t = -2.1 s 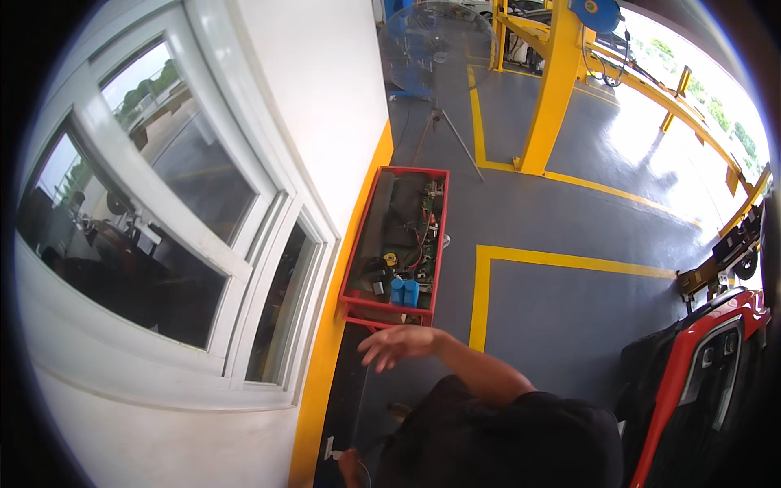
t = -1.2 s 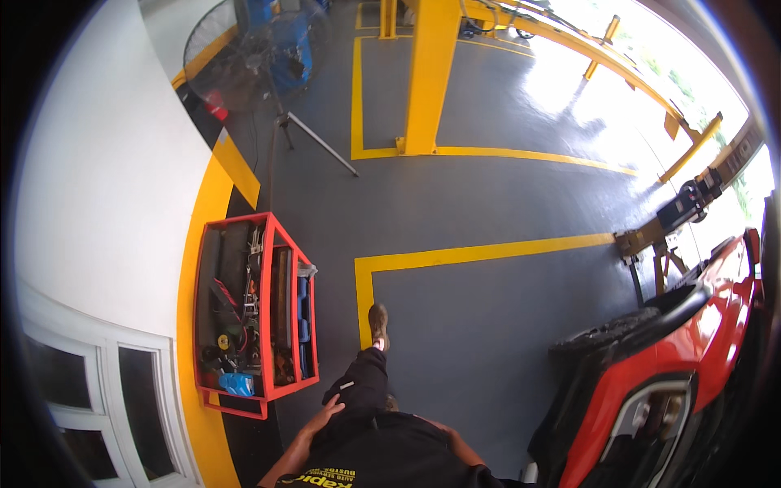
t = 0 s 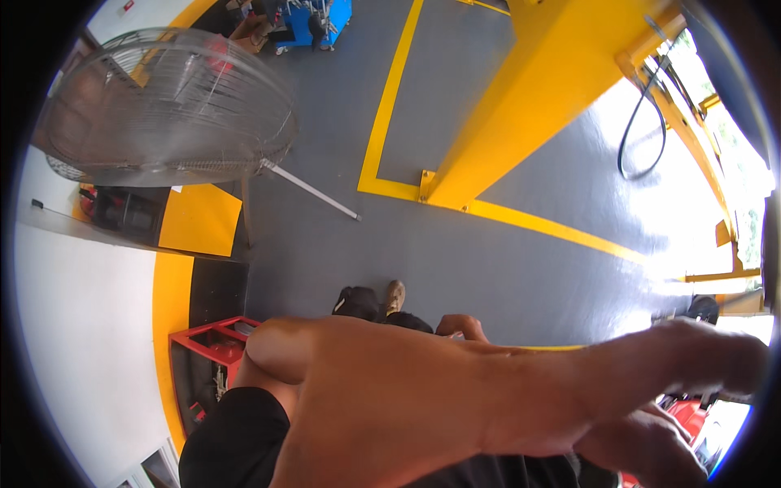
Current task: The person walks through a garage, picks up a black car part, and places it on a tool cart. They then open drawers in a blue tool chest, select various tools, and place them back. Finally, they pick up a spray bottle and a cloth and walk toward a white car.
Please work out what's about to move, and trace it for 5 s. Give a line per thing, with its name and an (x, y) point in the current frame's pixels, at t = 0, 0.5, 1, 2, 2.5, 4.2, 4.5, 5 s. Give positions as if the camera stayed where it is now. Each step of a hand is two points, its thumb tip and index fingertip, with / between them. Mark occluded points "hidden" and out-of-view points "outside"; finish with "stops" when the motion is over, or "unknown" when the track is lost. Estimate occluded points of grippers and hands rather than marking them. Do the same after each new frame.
right hand: (439, 339)/(442, 339) (415, 212)/(417, 211) (389, 112)/(398, 115) (433, 26)/(435, 31) (437, 17)/(436, 20) outside stops

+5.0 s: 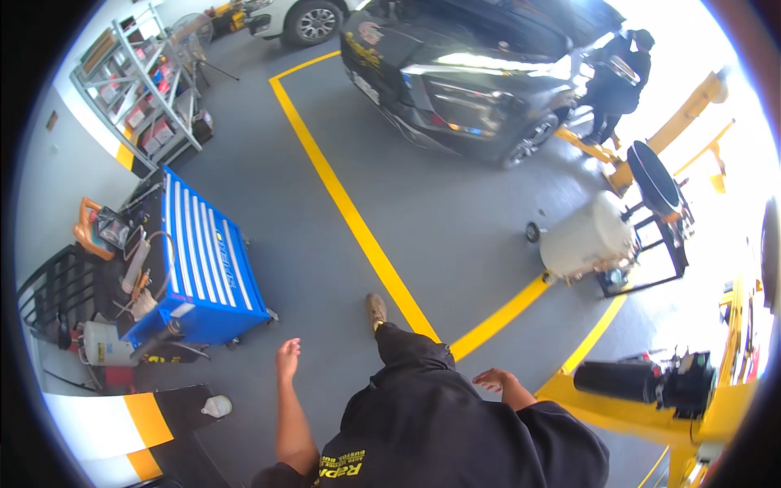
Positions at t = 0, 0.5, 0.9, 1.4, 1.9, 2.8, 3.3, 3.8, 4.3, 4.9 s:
black fender cover with logos: (369, 51) (369, 51) (369, 51) (369, 51) (383, 44) (338, 48) (250, 60) (215, 59) (214, 71) (222, 124)
left hand: (295, 344)/(300, 342) (294, 329)/(299, 334) (273, 224)/(275, 228) (292, 124)/(294, 129) (331, 68)/(335, 67) (363, 26)/(367, 25) (278, 12)/(281, 17) (197, 46)/(189, 53) (220, 49)/(210, 74) (246, 67)/(235, 110)
right hand: (474, 381)/(474, 379) (393, 196)/(394, 196) (368, 121)/(372, 119) (404, 47)/(410, 44) (411, 47)/(422, 46) (324, 23)/(326, 21) (210, 51)/(209, 51) (190, 53)/(190, 55) (205, 68)/(199, 77) (190, 138)/(175, 150)

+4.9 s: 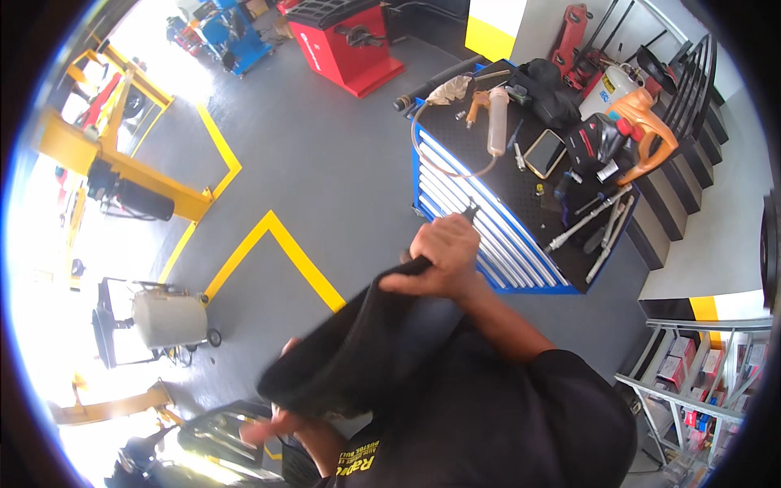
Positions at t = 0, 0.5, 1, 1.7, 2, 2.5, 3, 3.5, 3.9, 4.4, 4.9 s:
black fender cover with logos: (360, 342) (281, 124) (256, 81) (363, 40) (372, 13) (407, 25) (395, 48) (448, 88) (443, 90) (444, 80) (440, 86)
left hand: (263, 414)/(286, 336) (161, 160)/(166, 133) (195, 40)/(210, 40) (318, 24)/(331, 25) (330, 0)/outside (375, 3)/(387, 8) (403, 22)/(402, 33) (465, 67)/(475, 76) (459, 75)/(466, 85) (454, 67)/(458, 82) (457, 71)/(463, 88)
right hand: (376, 283)/(424, 259) (327, 89)/(339, 64) (303, 29)/(302, 32) (365, 14)/(386, 24) outside/(384, 7) (393, 16)/(405, 25) (391, 46)/(396, 57) (439, 94)/(438, 113) (433, 100)/(432, 110) (433, 72)/(435, 89) (446, 94)/(438, 115)

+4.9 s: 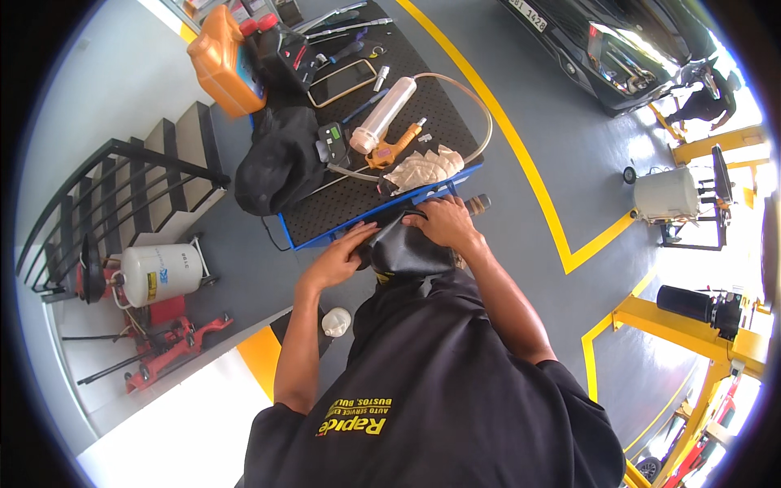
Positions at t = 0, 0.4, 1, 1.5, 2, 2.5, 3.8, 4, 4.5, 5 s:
black fender cover with logos: (403, 246) (389, 241) (373, 244) (426, 250) (475, 295) (416, 250) stops
small chrome socket: (425, 138) (425, 138) hidden hidden hidden (595, 251) (631, 100) (618, 72) (543, 17) (460, 6)
left hand: (369, 257)/(375, 227) (367, 241)/(369, 220) (376, 229)/(379, 216) (417, 135)/(422, 117) (491, 142)/(487, 124) (610, 253)/(606, 246) (471, 130)/(466, 128) (434, 130)/(435, 130) (416, 134)/(417, 131) (443, 136)/(437, 136)
right hand: (404, 220)/(421, 208) (403, 228)/(412, 203) (394, 267)/(397, 248) (450, 307)/(457, 300) (518, 306)/(524, 301) (614, 282)/(626, 270) (636, 99)/(631, 96) (622, 70)/(617, 67) (552, 15)/(547, 9) outside

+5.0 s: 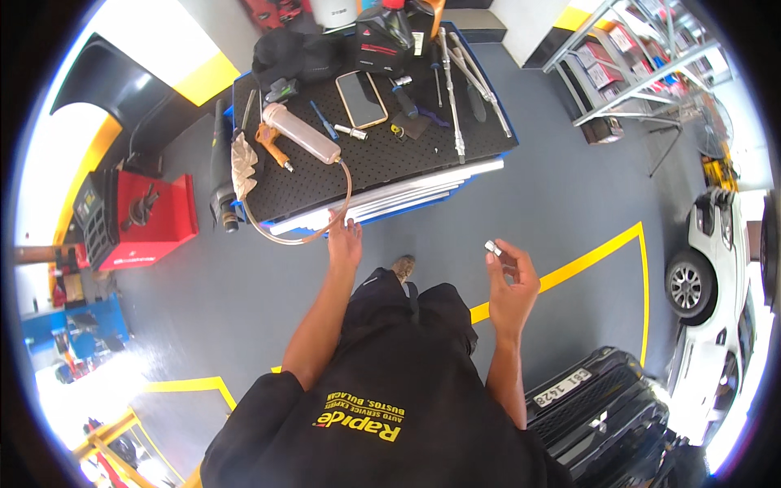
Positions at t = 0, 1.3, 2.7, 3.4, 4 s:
small chrome socket: (493, 248) (485, 199) (400, 166) hidden hidden
blue tool chest drawer with socket set: (390, 195) (409, 248) (399, 244) (402, 255) (398, 245)
medium ratchet with teal handle: (472, 91) (472, 91) (472, 91) (471, 85) (476, 70)
left hand: (330, 213)/(337, 209) (363, 339)/(369, 330) (366, 344)/(373, 339) (367, 339)/(374, 333) (367, 337)/(378, 333)
right hand: (493, 255)/(499, 243) (491, 204)/(488, 193) (420, 175)/(408, 160) (469, 70)/(475, 80) (458, 68)/(465, 72)

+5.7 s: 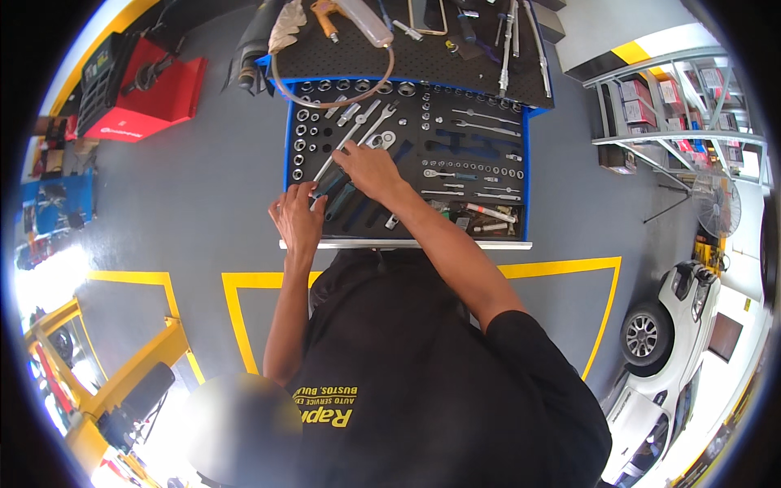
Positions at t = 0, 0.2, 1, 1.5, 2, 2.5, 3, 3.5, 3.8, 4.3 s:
medium ratchet with teal handle: (345, 171) (392, 166) (463, 144) (456, 149) (464, 148) stops
large ratchet with teal handle: (347, 173) (364, 169) stops
chrome extension bar: (515, 29) (515, 29) (515, 29) (515, 29) (515, 29) (515, 29) (538, 28) (438, 150) (384, 178) (371, 191)
left hand: (324, 196)/(314, 183) (391, 188)/(383, 166) (419, 146)/(420, 142) (409, 142)/(397, 138) (426, 188)/(426, 178) (424, 232)/(428, 223) (430, 231)/(434, 226) (390, 217)/(400, 206) (323, 223)/(322, 216) (344, 226)/(336, 223)
right hand: (349, 168)/(340, 157) (394, 168)/(395, 154) (492, 144)/(493, 135) (484, 158)/(484, 154) (542, 71)/(539, 71) (520, 53)/(520, 55) (513, 33)/(514, 46) (416, 185)/(412, 188) (351, 213)/(354, 221) (390, 147)/(401, 150)

